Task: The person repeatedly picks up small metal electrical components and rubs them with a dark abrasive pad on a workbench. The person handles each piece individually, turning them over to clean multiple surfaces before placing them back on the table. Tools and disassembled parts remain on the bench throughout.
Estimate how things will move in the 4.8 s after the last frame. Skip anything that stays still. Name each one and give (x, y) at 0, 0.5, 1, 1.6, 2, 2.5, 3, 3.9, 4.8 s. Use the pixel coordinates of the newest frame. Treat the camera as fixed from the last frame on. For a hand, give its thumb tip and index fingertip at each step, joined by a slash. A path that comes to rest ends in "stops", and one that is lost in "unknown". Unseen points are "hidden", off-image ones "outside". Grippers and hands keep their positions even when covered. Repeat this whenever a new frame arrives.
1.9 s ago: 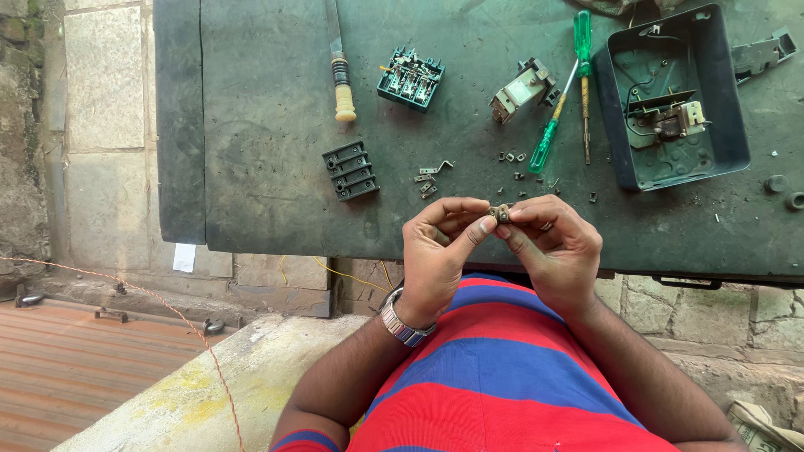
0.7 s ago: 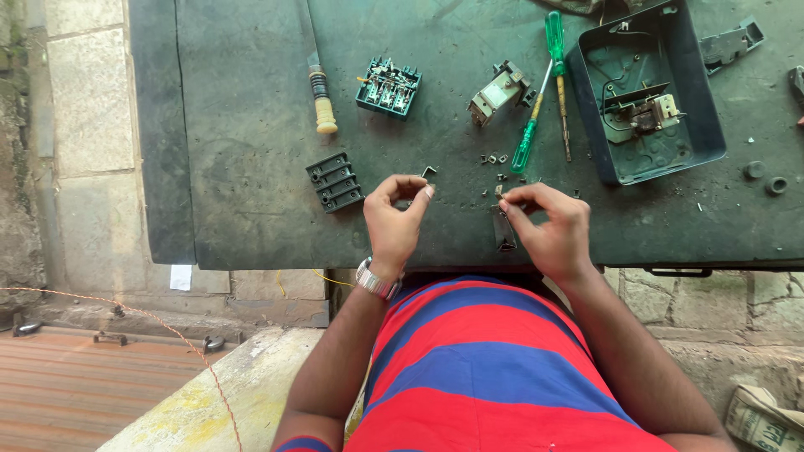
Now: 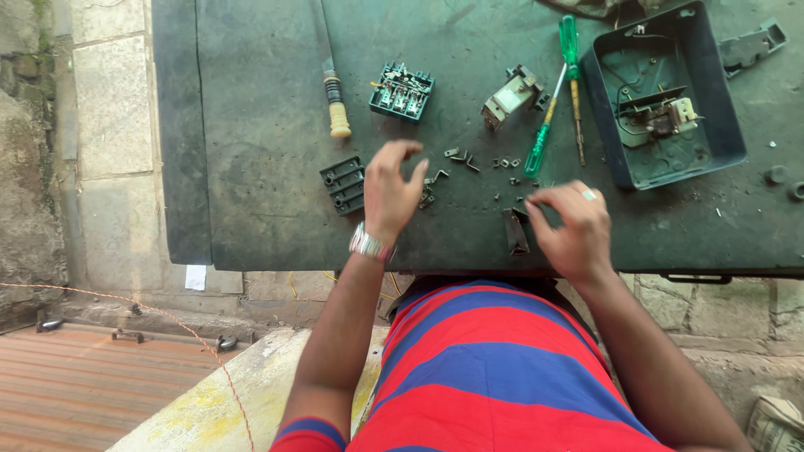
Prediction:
dark abrasive pad: (515, 232) (515, 232) (515, 232) (518, 234) (516, 220) (499, 236) (495, 236) (498, 248) (510, 243)
small flat metal contact: hidden (414, 203) (444, 203) (578, 188) (585, 216) (554, 223) (494, 232) (486, 254) (504, 250)
left hand: (425, 162)/(418, 148) (422, 204)/(421, 199) (441, 201)/(448, 200) (515, 241)/(501, 230) (520, 249)/(523, 227) (494, 246)/(495, 237) (495, 253)/(492, 232) (486, 264)/(492, 244) (491, 260)/(505, 230)
right hand: (528, 205)/(532, 202) (523, 219)/(526, 215) (511, 224)/(514, 218) (578, 191)/(575, 185) (582, 222)/(579, 208) (556, 229)/(552, 217) (508, 239)/(501, 229) (505, 259)/(503, 247) (508, 252)/(509, 244)

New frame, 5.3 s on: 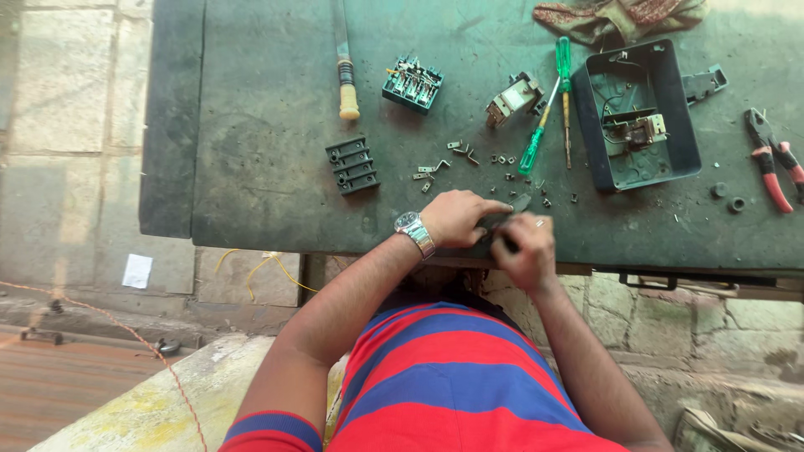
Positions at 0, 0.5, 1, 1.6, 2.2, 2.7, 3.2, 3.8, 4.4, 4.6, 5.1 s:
small flat metal contact: (492, 228) (487, 231) hidden hidden (508, 214) (508, 212) (508, 214) (485, 232) (398, 126) (399, 123) (406, 129)
left hand: (478, 232)/(508, 209) (480, 228)/(506, 206) (482, 230)/(505, 206) (485, 231)/(513, 204) (482, 234)/(505, 205) (480, 233)/(505, 206) (483, 234)/(507, 205) (489, 230)/(507, 203) (476, 221)/(481, 214) stops
right hand: (496, 238)/(498, 231) (494, 234)/(495, 225) (493, 236)/(494, 230) (501, 231)/(506, 224) (510, 223)/(514, 218) (511, 222)/(515, 215) (511, 223)/(514, 216) (489, 244)/(493, 234) (394, 132)/(394, 125) (403, 136)/(400, 128) (415, 166)/(412, 156)

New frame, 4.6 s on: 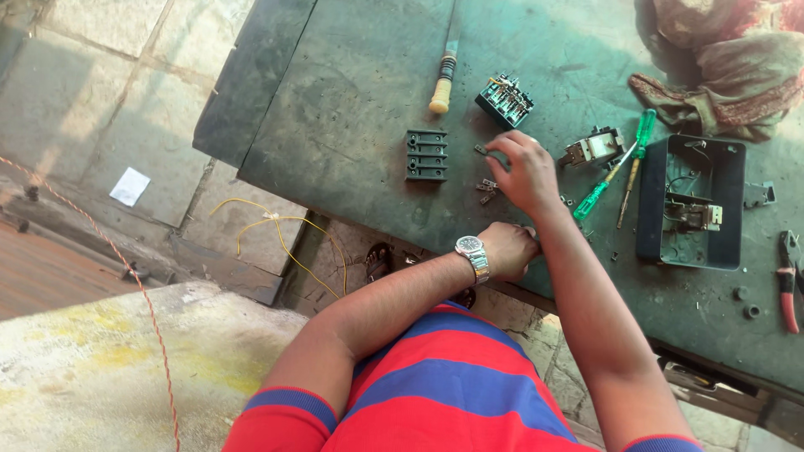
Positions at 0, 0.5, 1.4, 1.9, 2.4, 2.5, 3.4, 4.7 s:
small flat metal contact: (484, 187) (483, 191) (563, 251) (558, 263) (558, 263) (556, 264) (557, 263) hidden
left hand: (521, 266)/(533, 258) (525, 268)/(531, 260) (525, 267)/(551, 246) (530, 270)/(561, 248) stops
right hand: (489, 164)/(490, 155) (486, 194)/(484, 184) (565, 256)/(567, 248) (557, 267)/(566, 259) (554, 271)/(561, 262) (554, 270)/(560, 262) (548, 271)/(554, 267) (543, 281)/(552, 276)

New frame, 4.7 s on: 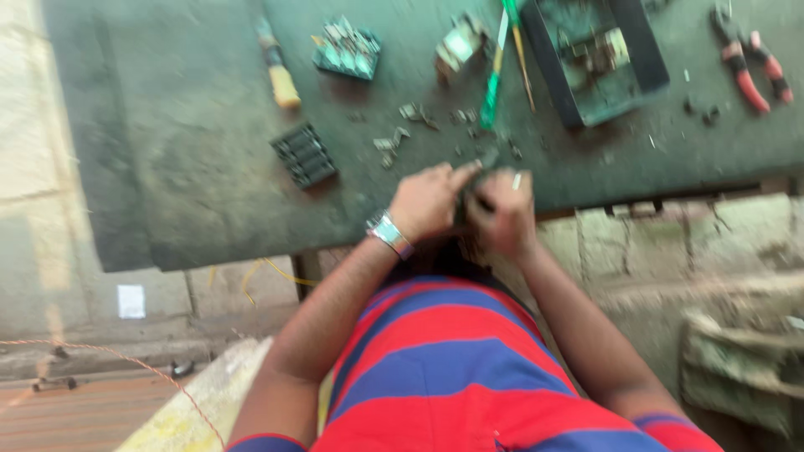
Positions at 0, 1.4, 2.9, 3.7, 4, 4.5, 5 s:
right hand: (472, 204)/(478, 196) (476, 181)/(483, 178) (479, 194)/(485, 186) (473, 199)/(480, 193) (477, 192)/(485, 186) stops

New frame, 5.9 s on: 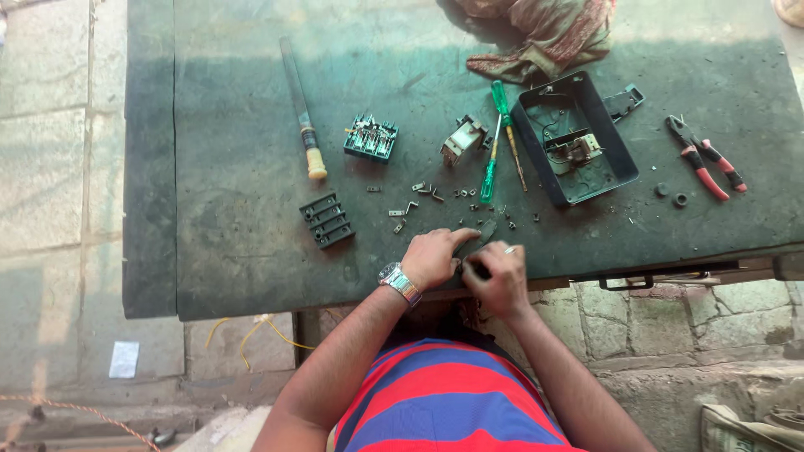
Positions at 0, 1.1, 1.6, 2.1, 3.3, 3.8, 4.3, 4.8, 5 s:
small flat metal contact: (464, 261) (376, 188) stops
small flat metal contact: (396, 212) (396, 212) (396, 212) (391, 207) (479, 247) (477, 248) (482, 241) (476, 246) (476, 246)
right hand: (473, 251)/(479, 246) (380, 205)/(382, 197) (380, 216)/(381, 206) (380, 216)/(377, 209) (476, 255)/(476, 247) (475, 256)/(474, 248) (477, 249)/(477, 240) (472, 259)/(467, 250) (473, 253)/(469, 245)

